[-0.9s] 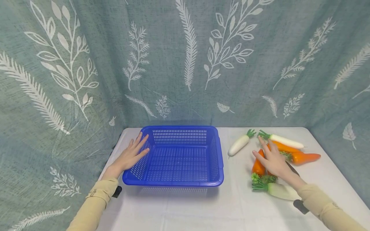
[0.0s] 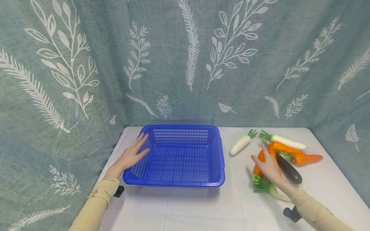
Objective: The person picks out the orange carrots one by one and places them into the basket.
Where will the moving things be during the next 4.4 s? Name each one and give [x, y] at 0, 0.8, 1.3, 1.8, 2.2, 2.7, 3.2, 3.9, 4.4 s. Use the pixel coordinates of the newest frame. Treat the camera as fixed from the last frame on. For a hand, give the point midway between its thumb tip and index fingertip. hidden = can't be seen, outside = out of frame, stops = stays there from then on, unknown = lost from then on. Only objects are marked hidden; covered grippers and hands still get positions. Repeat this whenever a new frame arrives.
orange carrot with green top: [259, 164] [259, 164] [254, 163] [255, 163] [255, 163] [256, 164] [256, 163] [258, 155] [261, 148]
right hand: [248, 148] [246, 157] [244, 158] [244, 158] [244, 158] [245, 158] [246, 156] [248, 147] [250, 140]

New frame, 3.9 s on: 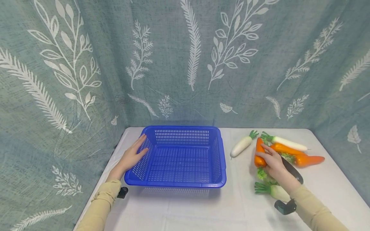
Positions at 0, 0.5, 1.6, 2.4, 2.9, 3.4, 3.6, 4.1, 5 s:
orange carrot with green top: [260, 155] [262, 148] [250, 149] [237, 149] [229, 148] [221, 148] [218, 148] [209, 150] [193, 153]
right hand: [249, 147] [252, 140] [240, 141] [226, 141] [219, 139] [211, 140] [207, 140] [198, 141] [184, 145]

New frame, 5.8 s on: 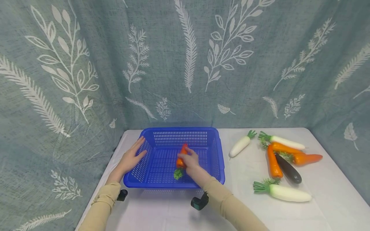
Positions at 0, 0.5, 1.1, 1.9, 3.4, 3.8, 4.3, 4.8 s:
orange carrot with green top: [182, 158] [181, 163] [180, 164] [172, 165] [157, 164] stops
right hand: [174, 149] [172, 155] [171, 157] [166, 163] [156, 172] [155, 171] [154, 169] [153, 168]

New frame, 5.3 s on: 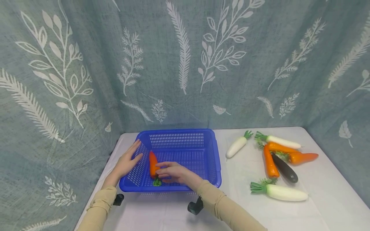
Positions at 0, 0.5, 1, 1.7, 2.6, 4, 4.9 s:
right hand: [150, 167] [153, 164] [159, 163] [169, 162] [187, 153] [217, 147] [241, 148]

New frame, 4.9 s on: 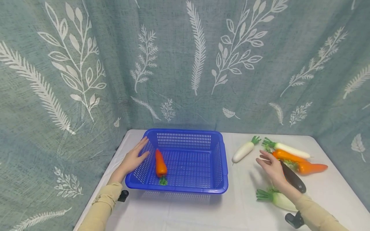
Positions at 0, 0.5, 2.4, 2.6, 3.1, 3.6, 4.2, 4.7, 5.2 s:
orange carrot with green top: [278, 171] [278, 171] [271, 170] [272, 170] [271, 170] [271, 170] [270, 169] [270, 165] [268, 161]
right hand: [249, 153] [262, 154] [259, 164] [259, 164] [259, 164] [259, 164] [258, 163] [257, 159] [256, 154]

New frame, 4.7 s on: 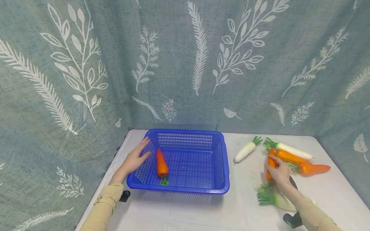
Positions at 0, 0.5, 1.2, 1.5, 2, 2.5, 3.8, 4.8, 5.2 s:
orange carrot with green top: [271, 166] [270, 161] [268, 158] [264, 158] [258, 158] [252, 157] [237, 157] [226, 158] [220, 156]
right hand: [259, 159] [258, 155] [256, 151] [252, 151] [246, 150] [240, 149] [226, 149] [215, 149] [208, 147]

